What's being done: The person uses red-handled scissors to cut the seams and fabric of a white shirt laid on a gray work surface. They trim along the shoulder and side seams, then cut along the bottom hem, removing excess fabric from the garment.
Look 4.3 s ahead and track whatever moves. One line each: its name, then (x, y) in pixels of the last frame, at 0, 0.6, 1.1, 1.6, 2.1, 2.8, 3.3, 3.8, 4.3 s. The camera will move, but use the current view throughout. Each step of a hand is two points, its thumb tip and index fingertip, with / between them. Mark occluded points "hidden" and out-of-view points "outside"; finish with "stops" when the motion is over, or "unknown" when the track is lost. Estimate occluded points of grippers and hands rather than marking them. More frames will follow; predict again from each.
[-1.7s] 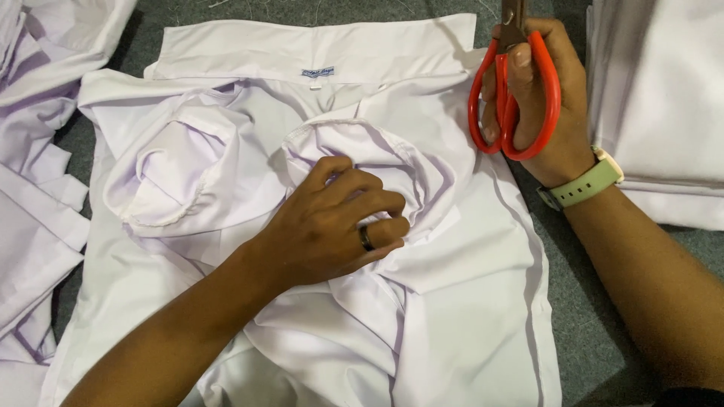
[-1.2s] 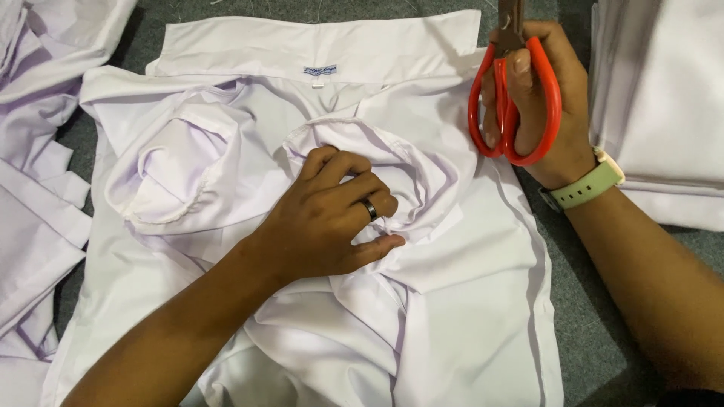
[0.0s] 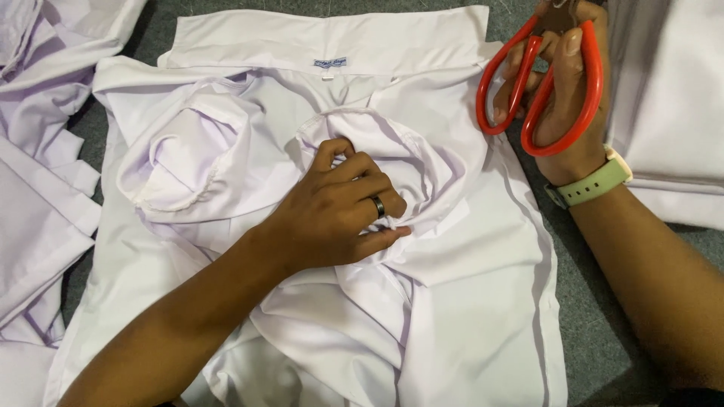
red-handled scissors: (552, 36) (549, 35) (539, 41) (502, 93) (447, 231) (453, 235) (454, 233) stops
white inside-out shirt: (322, 228) (325, 228) (323, 227) (322, 226) (313, 223) stops
left hand: (409, 227)/(387, 214) (395, 221)/(386, 202) (397, 216)/(396, 195) (393, 196)/(381, 179) (369, 188)/(357, 150) (362, 186)/(340, 135) (366, 186)/(341, 136) (362, 184)/(342, 137) (359, 188)/(341, 138)
right hand: (574, 31)/(546, 7) (564, 36)/(538, 21) (546, 52)/(529, 33) (489, 119)/(496, 71) (446, 261)/(452, 217) (455, 259)/(460, 220) (458, 259)/(464, 224) (463, 257)/(465, 225) (462, 256)/(469, 209)

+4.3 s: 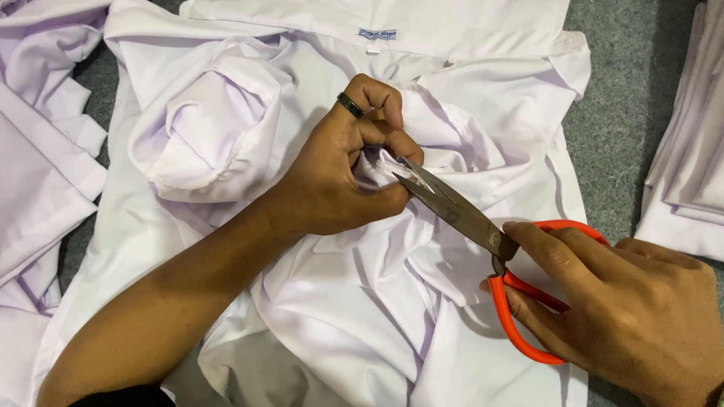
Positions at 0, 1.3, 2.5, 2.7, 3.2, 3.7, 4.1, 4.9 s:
red-handled scissors: (503, 249) (505, 251) (637, 130) (617, 114) (686, 90) (660, 110) (657, 110) (666, 118)
left hand: (403, 189)/(394, 130) (412, 200)/(397, 134) (434, 186)/(440, 179) (413, 145)/(422, 135) (415, 135)/(405, 95) (446, 145)/(450, 136) (528, 78)/(518, 50) (532, 27)/(532, 36)
right hand: (501, 274)/(520, 226) (501, 278)/(517, 226) (597, 147)/(651, 103) (585, 135)/(634, 98) (666, 111)/(677, 88) (679, 94)/(641, 140) (678, 99)/(645, 133) (686, 110)/(648, 148)

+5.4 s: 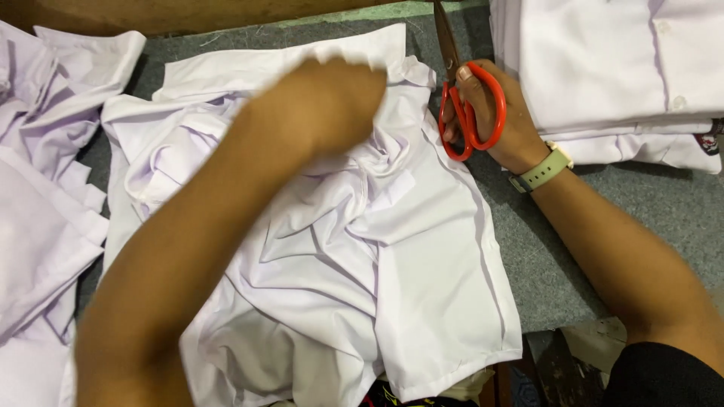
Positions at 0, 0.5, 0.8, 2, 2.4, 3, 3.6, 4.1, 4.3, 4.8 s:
red-handled scissors: (455, 77) (454, 83) (459, 80) (455, 77) (454, 76) (457, 74) (461, 94) (404, 137) (408, 137) (452, 88)
white inside-out shirt: (303, 220) (303, 220) (303, 220) (303, 220) (303, 220) (303, 220) (314, 228) (319, 226) (318, 224) (312, 213)
left hand: (345, 116)/(364, 101) (386, 221)/(406, 223) (332, 94)/(327, 96) outside unknown
right hand: (457, 70)/(454, 98) (460, 70)/(456, 102) (457, 69)/(455, 101) (454, 63)/(451, 96) (453, 62)/(452, 97) (460, 69)/(447, 83) (411, 169)/(458, 86) (423, 175)/(418, 113) (416, 169)/(428, 113) (466, 121)/(475, 70)

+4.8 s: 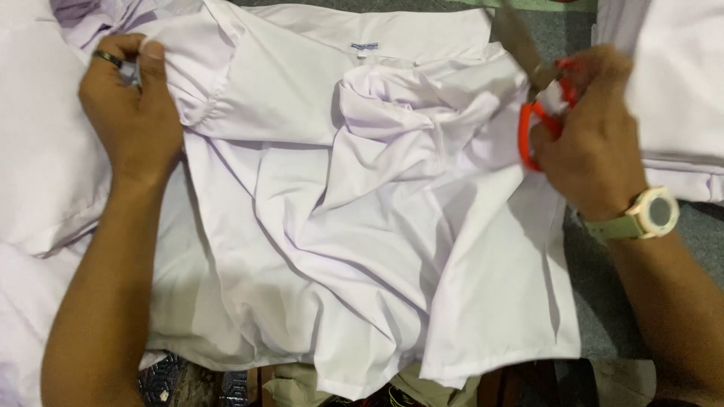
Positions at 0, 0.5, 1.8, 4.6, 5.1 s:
red-handled scissors: (545, 81) (643, 9) (629, 156) hidden hidden
white inside-out shirt: (360, 190) (391, 124) (404, 138) (394, 160) (394, 164)
right hand: (551, 119)/(578, 65) (659, 3)/outside (596, 194)/(669, 150) unknown

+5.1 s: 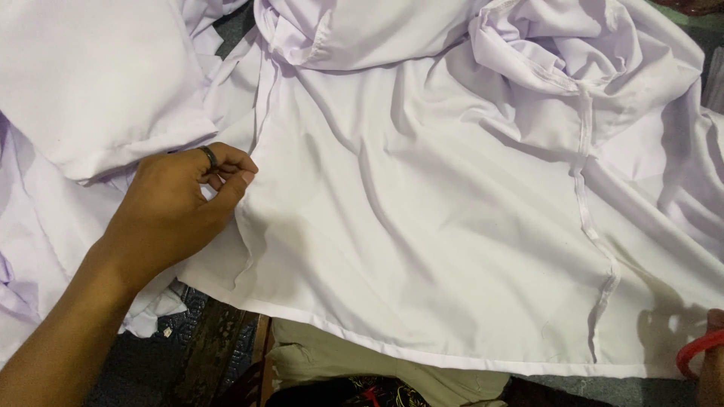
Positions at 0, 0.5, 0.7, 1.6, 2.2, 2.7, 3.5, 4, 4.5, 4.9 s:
red-handled scissors: hidden (710, 312) outside outside outside outside outside outside outside outside
white inside-out shirt: (455, 167) (450, 172) (467, 181) (589, 163) (589, 163) (582, 171) (560, 167) (552, 170) (565, 174) (586, 185)
left hand: (243, 178)/(254, 180) (240, 177)/(235, 167) (297, 185)/(302, 138) (615, 263)/(681, 232) (653, 324)/(628, 317) (634, 351)/(612, 347) (618, 364)/(609, 351) (609, 339)/(606, 348) (609, 348)/(605, 348) (642, 349)/(619, 353)

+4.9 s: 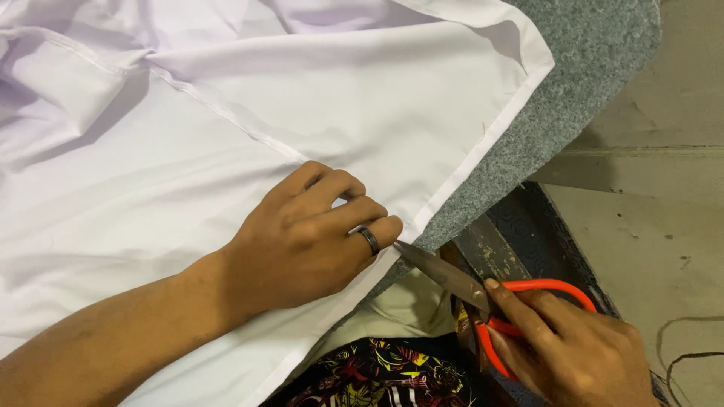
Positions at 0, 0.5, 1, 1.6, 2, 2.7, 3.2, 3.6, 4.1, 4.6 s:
red-handled scissors: (484, 301) (478, 308) (491, 304) (486, 305) (483, 302) (473, 294) (484, 299) (475, 298) (474, 296) (472, 293)
white inside-out shirt: (130, 141) (135, 140) (138, 140) (141, 136) stops
left hand: (381, 212)/(372, 233) (373, 221)/(368, 234) (388, 238)/(370, 235) (388, 218)/(370, 237) (399, 223)/(377, 236) (396, 221)/(378, 237) (396, 230)/(385, 234) stops
right hand: (497, 316)/(494, 281) (495, 324)/(488, 290) (507, 316)/(503, 284) (502, 315)/(500, 287) (503, 321)/(494, 289) (496, 305)/(483, 277) (494, 313)/(495, 280) (487, 312)/(488, 282) (481, 312)/(483, 280) (479, 312)/(481, 277)

